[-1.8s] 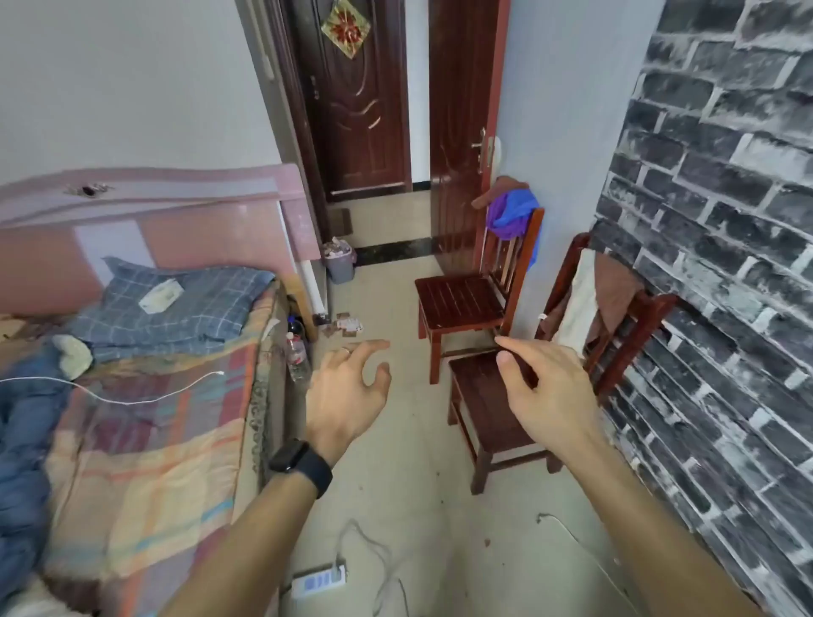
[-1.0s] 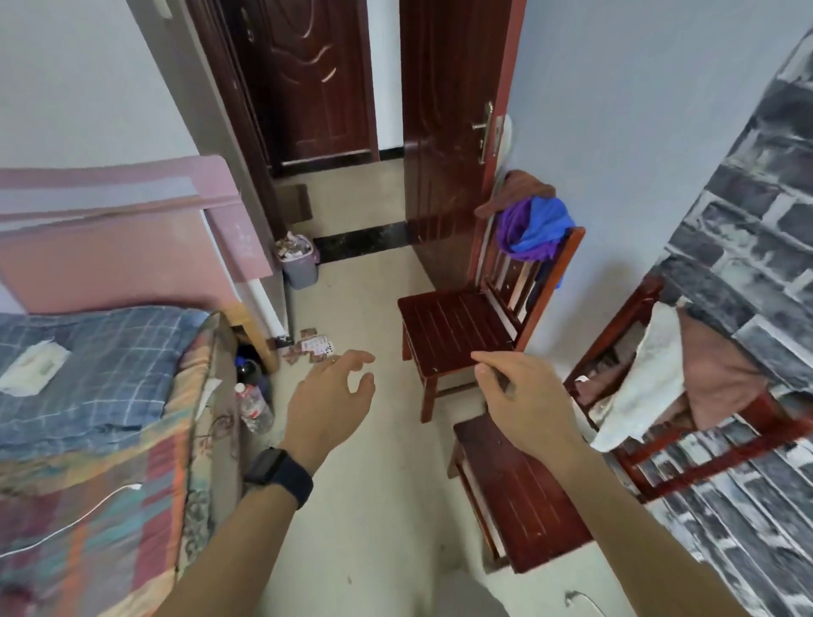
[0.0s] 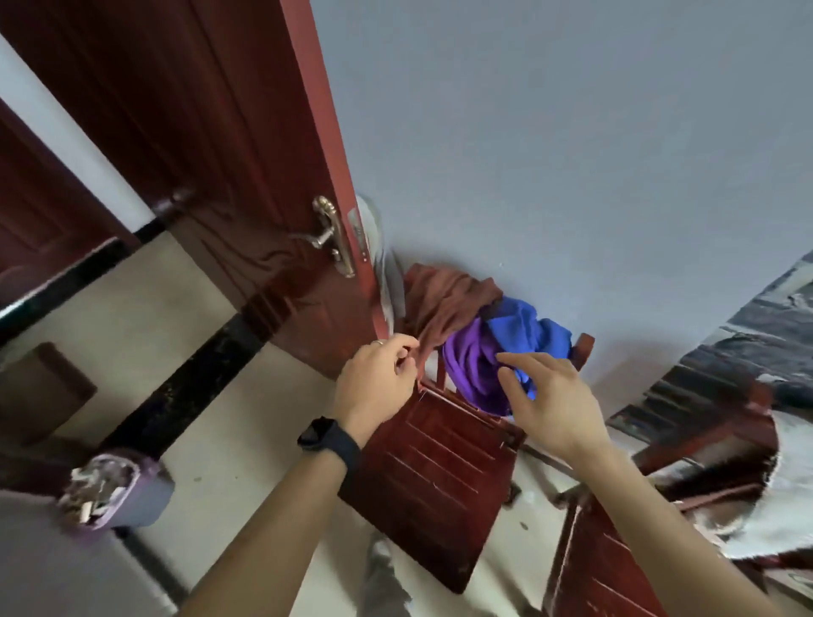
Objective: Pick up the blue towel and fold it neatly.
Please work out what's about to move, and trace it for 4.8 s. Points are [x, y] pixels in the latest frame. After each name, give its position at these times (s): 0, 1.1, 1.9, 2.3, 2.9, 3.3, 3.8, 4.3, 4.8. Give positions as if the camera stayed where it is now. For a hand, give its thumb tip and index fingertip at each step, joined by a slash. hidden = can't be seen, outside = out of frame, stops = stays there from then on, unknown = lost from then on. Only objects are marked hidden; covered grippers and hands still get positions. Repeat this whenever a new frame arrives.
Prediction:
blue towel: [527, 333] [595, 221] [757, 309] [561, 520] [468, 542] [442, 546] [435, 517] [423, 519] [457, 473]
brown towel: [442, 300] [470, 315] [406, 436] stops
left hand: [410, 362]/[415, 347] [459, 324]/[475, 305] [583, 401]/[606, 352] [514, 474]/[534, 469] [480, 499]/[488, 506] [488, 510]/[497, 512] [454, 461]/[467, 458] [457, 432]/[463, 418] [439, 390]/[421, 411]
right hand: [505, 371]/[498, 357] [667, 152]/[669, 158] outside outside outside [476, 580]/[489, 565] [450, 542]/[465, 569] [445, 532]/[446, 554] [533, 575]/[522, 568]

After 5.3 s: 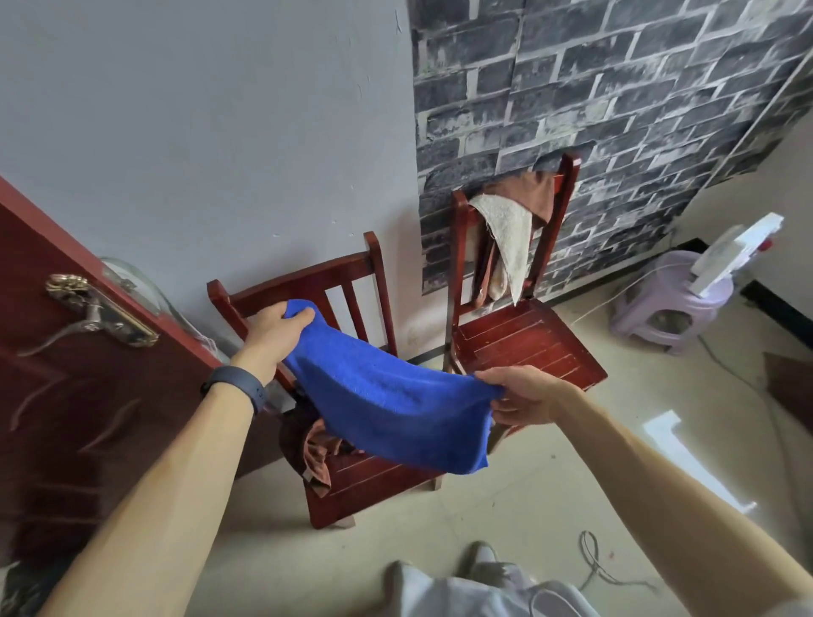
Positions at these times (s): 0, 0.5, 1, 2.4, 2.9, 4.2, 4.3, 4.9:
blue towel: [391, 405] [407, 386] [442, 391] [565, 356] [532, 350] [521, 357] stops
left hand: [312, 307]/[311, 316] [340, 355]/[345, 336] [384, 344]/[381, 326] [499, 334]/[494, 337] [474, 323]/[473, 323] [496, 408]/[496, 414] [500, 410]/[499, 419] [502, 409]/[498, 410]
right hand: [474, 383]/[474, 387] [505, 396]/[501, 410] [538, 387]/[547, 410] [628, 320]/[622, 319] [569, 306]/[563, 309] [585, 380]/[589, 384] stops

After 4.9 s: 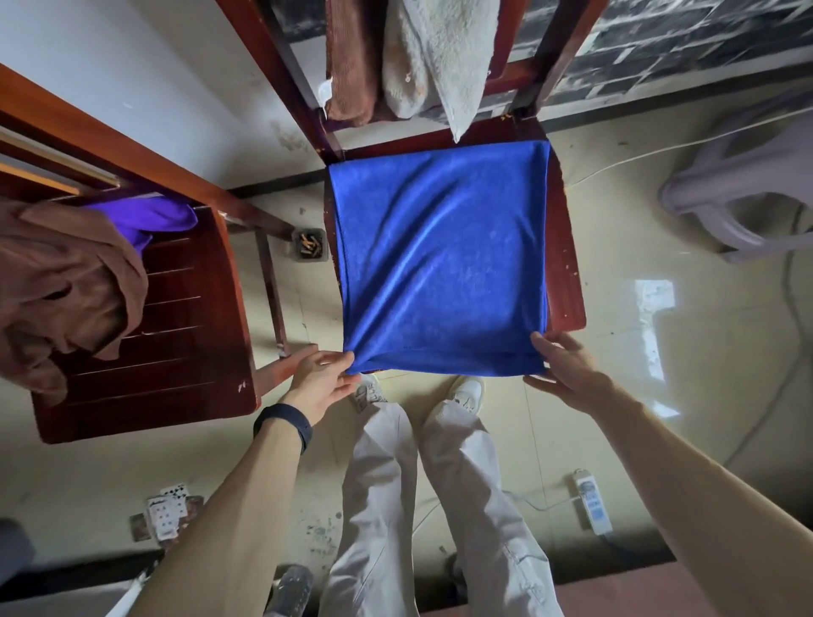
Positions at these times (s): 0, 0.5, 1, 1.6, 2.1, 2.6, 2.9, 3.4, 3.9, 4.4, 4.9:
blue towel: [442, 261] [440, 267] [463, 280] [506, 399] [481, 396] [485, 270] [486, 149] [447, 311] [445, 310] [438, 303] [439, 301]
left hand: [356, 356]/[347, 358] [336, 361]/[333, 358] [273, 340]/[311, 323] [154, 400]/[144, 391] [168, 414]/[99, 414] [145, 231]/[145, 212] [175, 195]/[176, 163] [311, 423]/[319, 408] [337, 305]/[332, 308] [333, 264]/[335, 278] [330, 262]/[330, 279]
right hand: [528, 336]/[531, 345] [557, 355]/[559, 362] [666, 330]/[652, 310] outside outside outside outside/[806, 104] [632, 364]/[612, 354] [563, 289]/[565, 295] [549, 244]/[547, 249] [542, 235]/[546, 250]

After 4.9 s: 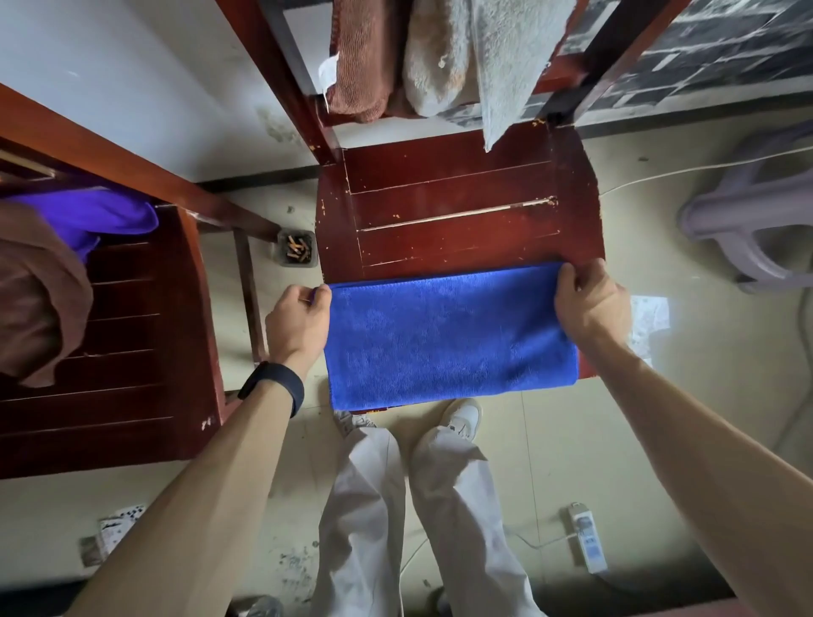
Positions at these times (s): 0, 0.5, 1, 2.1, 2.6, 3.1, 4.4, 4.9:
blue towel: [448, 336] [446, 332] [472, 282] [457, 344] [456, 344] [455, 310] [456, 293] [455, 298]
left hand: [321, 282]/[320, 302] [404, 342]/[381, 298] [461, 240]/[508, 200] [402, 450]/[392, 457] [401, 425]/[399, 413] [402, 252]/[395, 285] [449, 310]/[447, 262] [419, 291]/[393, 244]
right hand: [574, 266]/[577, 282] [480, 323]/[497, 279] [463, 383]/[507, 350] [516, 454]/[528, 442] [526, 431]/[516, 413] [526, 272]/[525, 305] [473, 302]/[486, 261] [514, 294]/[545, 271]

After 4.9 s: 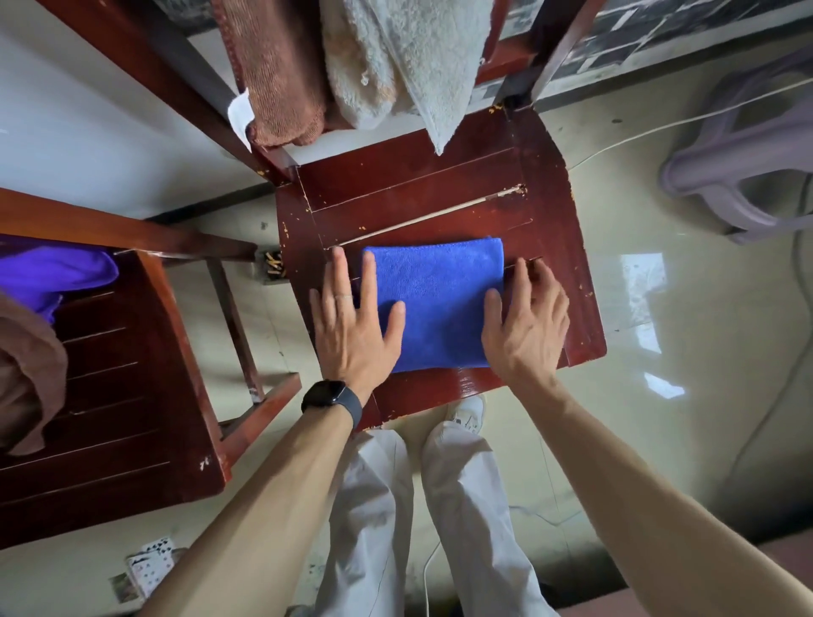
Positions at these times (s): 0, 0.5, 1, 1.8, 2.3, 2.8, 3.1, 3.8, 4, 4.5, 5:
blue towel: [434, 304] [441, 316] [683, 422] hidden hidden hidden hidden outside outside outside outside
left hand: [396, 303]/[363, 258] [388, 296]/[381, 291] [458, 301]/[468, 263] unknown
right hand: [493, 292]/[523, 263] [479, 308]/[491, 297] [674, 374]/[627, 320] unknown

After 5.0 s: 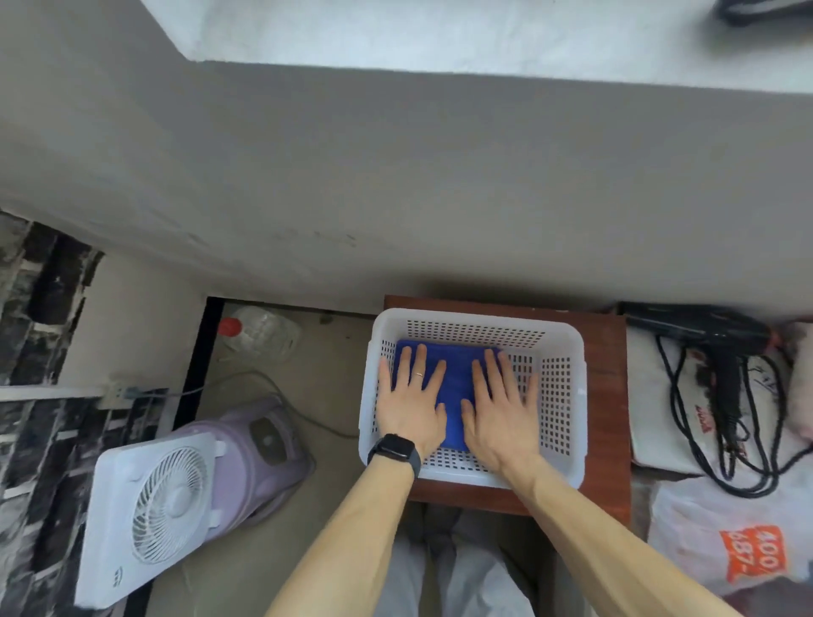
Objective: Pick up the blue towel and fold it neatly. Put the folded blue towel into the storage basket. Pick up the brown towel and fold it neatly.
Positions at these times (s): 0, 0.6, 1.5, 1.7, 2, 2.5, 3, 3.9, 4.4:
blue towel: [451, 392] [404, 511] hidden hidden hidden hidden hidden hidden hidden
left hand: [444, 397]/[439, 355] outside/[123, 588] unknown
right hand: [469, 402]/[481, 368] [204, 594]/[199, 542] unknown

